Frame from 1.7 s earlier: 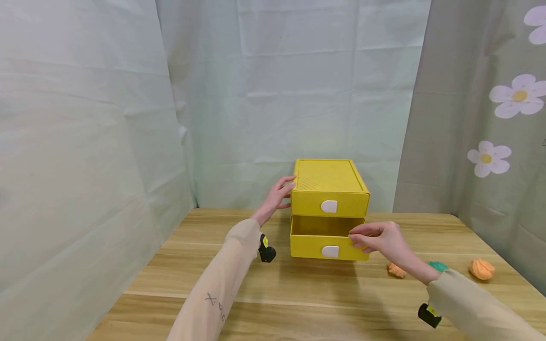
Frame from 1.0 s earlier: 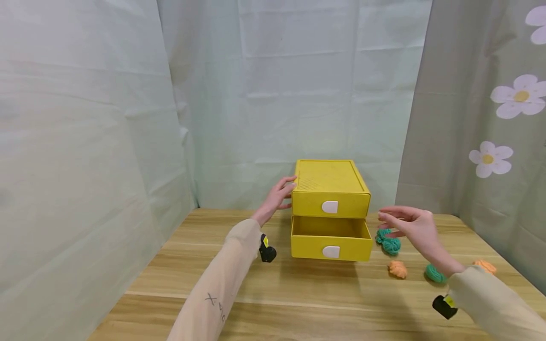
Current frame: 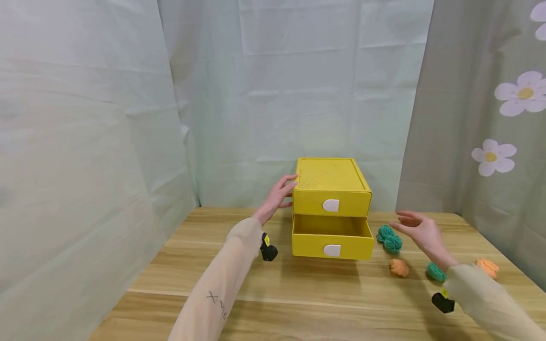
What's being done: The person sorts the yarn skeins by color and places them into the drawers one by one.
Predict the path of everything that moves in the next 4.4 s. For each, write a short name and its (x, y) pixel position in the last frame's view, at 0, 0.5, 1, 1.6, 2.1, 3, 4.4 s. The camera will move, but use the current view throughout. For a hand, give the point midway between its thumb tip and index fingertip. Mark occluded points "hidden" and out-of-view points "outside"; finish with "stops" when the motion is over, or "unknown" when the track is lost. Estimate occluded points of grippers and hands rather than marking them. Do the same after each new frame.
long teal yarn skein: (390, 240) (390, 240) (390, 240) (389, 239) (390, 239) (387, 226) (380, 222)
right hand: (387, 219) (385, 227) (386, 235) (387, 243) (389, 242) (387, 229) (386, 221)

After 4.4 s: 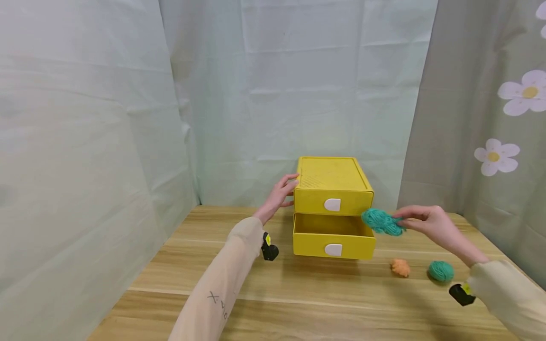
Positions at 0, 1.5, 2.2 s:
long teal yarn skein: (382, 222) (326, 218) (318, 219)
right hand: (388, 221) (327, 215) (318, 216)

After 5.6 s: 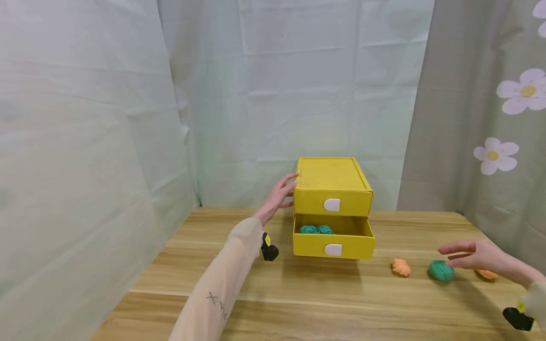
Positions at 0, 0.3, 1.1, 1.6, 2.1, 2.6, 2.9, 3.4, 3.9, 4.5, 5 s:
round teal yarn ball: (441, 271) (441, 271) (438, 271) (437, 270) (428, 261) (417, 245) (408, 239) (396, 226) (386, 221) (363, 220) (356, 222)
right hand: (437, 258) (437, 263) (431, 267) (428, 268) (422, 258) (411, 242) (402, 237) (391, 224) (380, 220) (356, 220) (350, 221)

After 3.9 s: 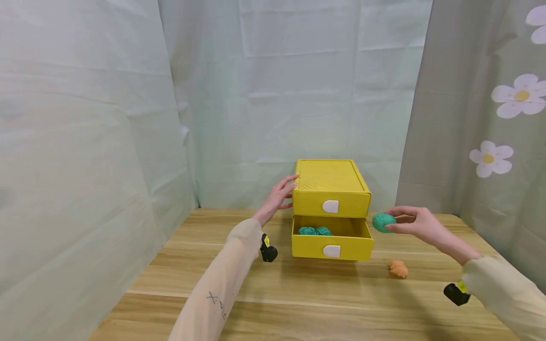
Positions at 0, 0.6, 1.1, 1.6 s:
round teal yarn ball: (384, 223) (362, 221) (355, 223) (342, 232)
right hand: (378, 221) (354, 221) (348, 222) (349, 221)

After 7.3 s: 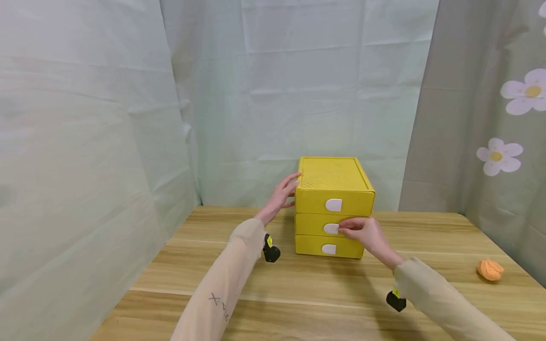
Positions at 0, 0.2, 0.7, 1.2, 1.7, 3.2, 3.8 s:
right hand: (330, 231) (332, 234) (332, 242) (330, 247) (329, 250) (327, 252) (328, 257)

